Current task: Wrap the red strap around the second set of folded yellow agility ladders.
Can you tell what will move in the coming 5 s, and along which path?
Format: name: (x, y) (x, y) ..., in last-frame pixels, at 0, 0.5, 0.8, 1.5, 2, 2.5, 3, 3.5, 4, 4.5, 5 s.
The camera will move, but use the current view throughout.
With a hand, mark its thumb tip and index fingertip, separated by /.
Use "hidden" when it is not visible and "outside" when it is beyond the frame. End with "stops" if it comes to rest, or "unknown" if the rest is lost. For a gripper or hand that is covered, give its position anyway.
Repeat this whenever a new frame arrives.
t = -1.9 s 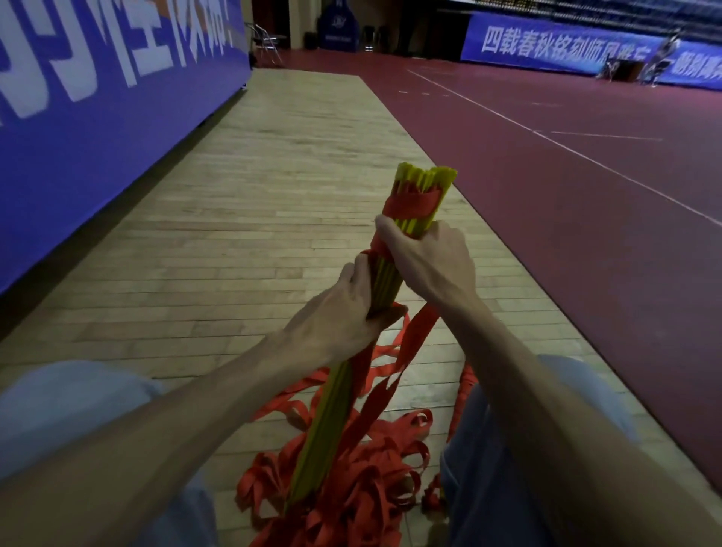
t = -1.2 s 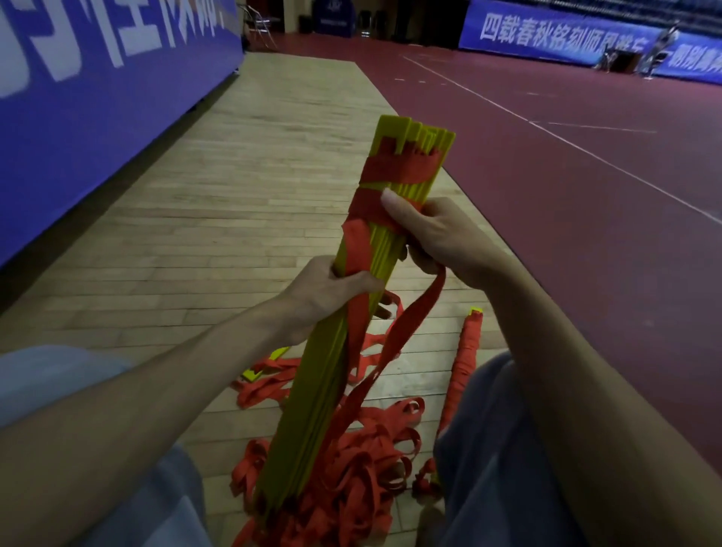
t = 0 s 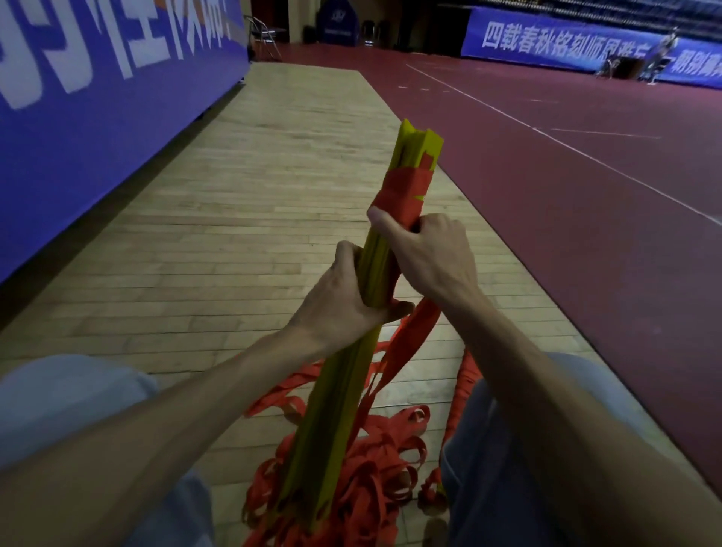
folded yellow agility ladder: (359, 327) (352, 317) (335, 318) (340, 335) (361, 321) (352, 309) (322, 345) (348, 340) (366, 319) (343, 326) (351, 345)
red strap: (408, 338) (426, 332) (421, 332) (422, 348) (411, 339) (411, 334) (399, 327) (431, 354) (415, 320) (429, 331) (416, 356)
left hand: (412, 303)/(367, 259) (399, 316)/(392, 290) (390, 297)/(369, 263) (379, 302)/(360, 268) (399, 304)/(377, 261) (388, 317)/(375, 298) (376, 296)/(346, 281) (379, 320)/(364, 277) (403, 341)/(400, 308) (387, 324)/(370, 312) (402, 364)/(361, 297)
right hand: (369, 204)/(398, 253) (393, 192)/(397, 244) (415, 263)/(394, 261) (384, 231)/(391, 270) (390, 195)/(393, 245) (408, 180)/(416, 238) (401, 269)/(384, 268) (364, 236)/(416, 248) (425, 183)/(417, 214) (412, 202)/(406, 244) (382, 230)/(395, 268)

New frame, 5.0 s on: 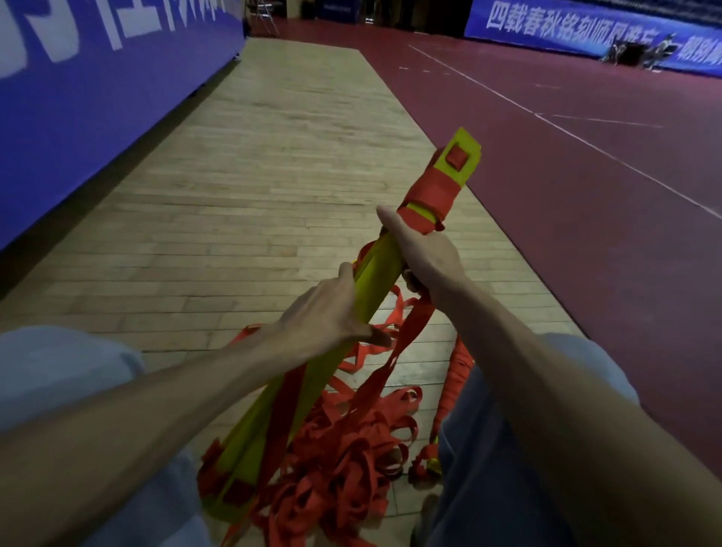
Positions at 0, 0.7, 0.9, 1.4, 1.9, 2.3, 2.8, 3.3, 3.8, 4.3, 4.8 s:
folded yellow agility ladder: (344, 321) (317, 320) (293, 327) (281, 342) (300, 349) (274, 347) (299, 354) (323, 340) (328, 328) (290, 350) (302, 345)
red strap: (408, 333) (337, 351) (352, 335) (357, 346) (362, 353) (382, 347) (392, 359) (383, 347) (387, 332) (382, 331) (385, 345)
left hand: (394, 341)/(355, 275) (356, 308)/(335, 269) (332, 311)/(315, 280) (310, 341)/(291, 312) (330, 348)/(302, 309) (308, 330)/(292, 309) (350, 341)/(319, 294) (366, 328)/(339, 268) (373, 322)/(366, 334) (339, 304)/(318, 305) (351, 317)/(315, 306)
right hand: (377, 207)/(389, 246) (336, 194)/(340, 224) (314, 221)/(328, 256) (373, 291)/(348, 298) (354, 289)/(343, 298) (394, 287)/(362, 295) (319, 251)/(351, 273) (357, 223)/(362, 251) (386, 196)/(386, 234) (371, 280)/(360, 279) (381, 288)/(365, 292)

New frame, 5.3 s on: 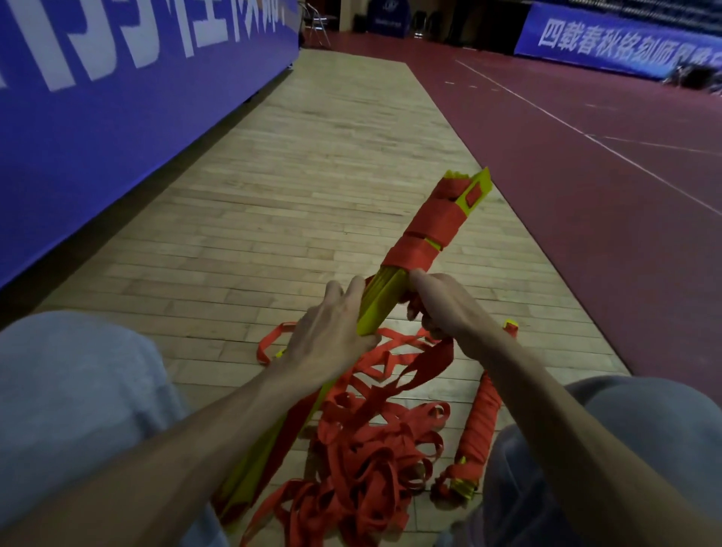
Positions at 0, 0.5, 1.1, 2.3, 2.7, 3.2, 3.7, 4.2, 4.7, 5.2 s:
folded yellow agility ladder: (350, 338) (381, 332) (350, 330) (363, 316) (352, 270) (333, 309) (357, 352) (390, 325) (354, 343) (364, 351)
red strap: (426, 365) (426, 356) (428, 359) (391, 337) (411, 344) (439, 351) (436, 390) (433, 355) (435, 380) (426, 379)
left hand: (382, 332)/(364, 281) (423, 321)/(385, 291) (386, 301)/(385, 318) (384, 320)/(370, 287) (367, 283)/(346, 256) (368, 296)/(345, 278) (388, 348)/(378, 300) (424, 356)/(408, 315) (400, 347)/(383, 324) (389, 342)/(378, 294)
right hand: (406, 278)/(395, 303) (413, 230)/(422, 271) (408, 285)/(410, 287) (433, 306)/(421, 303) (419, 304)/(402, 291) (409, 242)/(402, 293) (380, 262)/(405, 304) (444, 221)/(451, 263) (415, 242)/(424, 294) (401, 256)/(403, 301)

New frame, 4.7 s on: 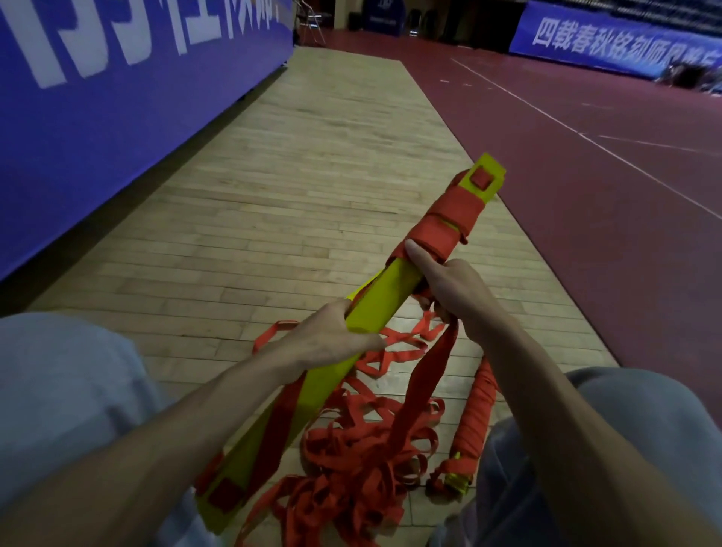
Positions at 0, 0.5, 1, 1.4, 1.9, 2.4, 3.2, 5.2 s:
folded yellow agility ladder: (347, 338) (357, 347) (382, 331) (366, 337) (373, 339) (381, 330) (358, 334) (372, 341)
red strap: (426, 374) (418, 373) (417, 354) (419, 362) (411, 361) (416, 361) (414, 356) (418, 363)
left hand: (392, 342)/(376, 320) (382, 337)/(371, 290) (420, 331)/(400, 314) (398, 346)/(393, 326) (411, 356)/(380, 303) (405, 350)/(399, 341) (379, 344)/(363, 310) (413, 307)/(417, 318)
right hand: (407, 239)/(416, 289) (393, 253)/(396, 297) (429, 233)/(432, 260) (412, 235)/(424, 265) (412, 246)/(413, 280) (414, 219)/(420, 260) (382, 253)/(391, 289) (407, 231)/(407, 271)

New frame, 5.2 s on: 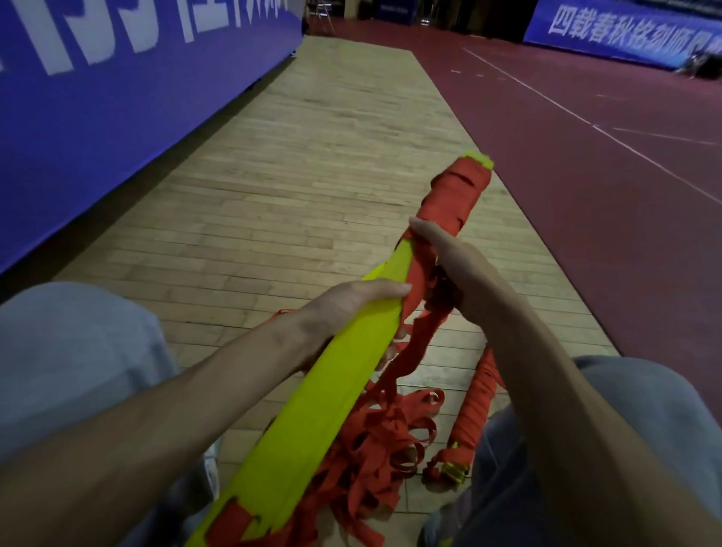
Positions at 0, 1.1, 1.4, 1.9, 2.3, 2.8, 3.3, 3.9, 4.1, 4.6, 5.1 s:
folded yellow agility ladder: (367, 327) (387, 317) (360, 317) (380, 308) (378, 305) (332, 284) (383, 309) (333, 270) (321, 263) (319, 235) (326, 194)
red strap: (413, 350) (396, 418) (409, 352) (416, 344) (413, 335) (408, 323) (408, 354) (411, 329) (407, 335) (360, 312) (390, 329)
left hand: (407, 293)/(411, 304) (421, 305)/(428, 334) (391, 315)/(379, 284) (399, 316)/(391, 264) (410, 323)/(406, 319) (380, 287)/(340, 268) (412, 324)/(381, 296) (370, 270)/(363, 261) (358, 259)/(345, 258) (352, 242)/(339, 242) (351, 231)/(336, 226)
right hand: (403, 216)/(404, 258) (432, 192)/(410, 235) (369, 232)/(389, 275) (412, 226)/(422, 258) (417, 202)/(418, 230) (381, 225)/(374, 265) (382, 237)/(391, 269) (376, 247)/(378, 249) (386, 259)/(369, 249) (377, 302)/(356, 295) (410, 313)/(404, 313)

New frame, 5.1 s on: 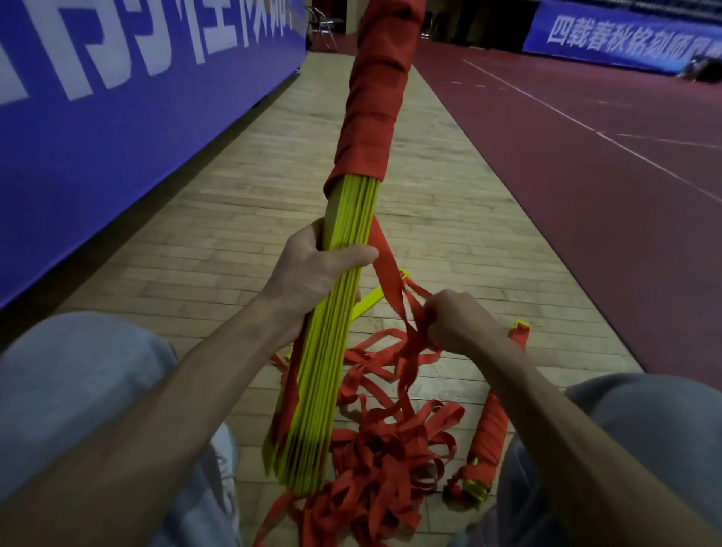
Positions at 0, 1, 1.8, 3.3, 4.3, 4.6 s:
folded yellow agility ladder: (352, 214) (368, 271) (413, 303) (403, 263) (418, 256) (394, 264)
red strap: (411, 344) (414, 348) (426, 360) (436, 369) (442, 350) (435, 376)
left hand: (376, 250)/(361, 245) (380, 298)/(355, 258) (448, 326)/(430, 299) (392, 318)/(383, 315) (422, 322)/(417, 288) (409, 314)/(379, 262)
right hand: (431, 328)/(423, 328) (411, 275)/(391, 290) (436, 227)/(442, 269) (414, 217)/(409, 279) (433, 209)/(432, 260) (401, 253)/(401, 289)

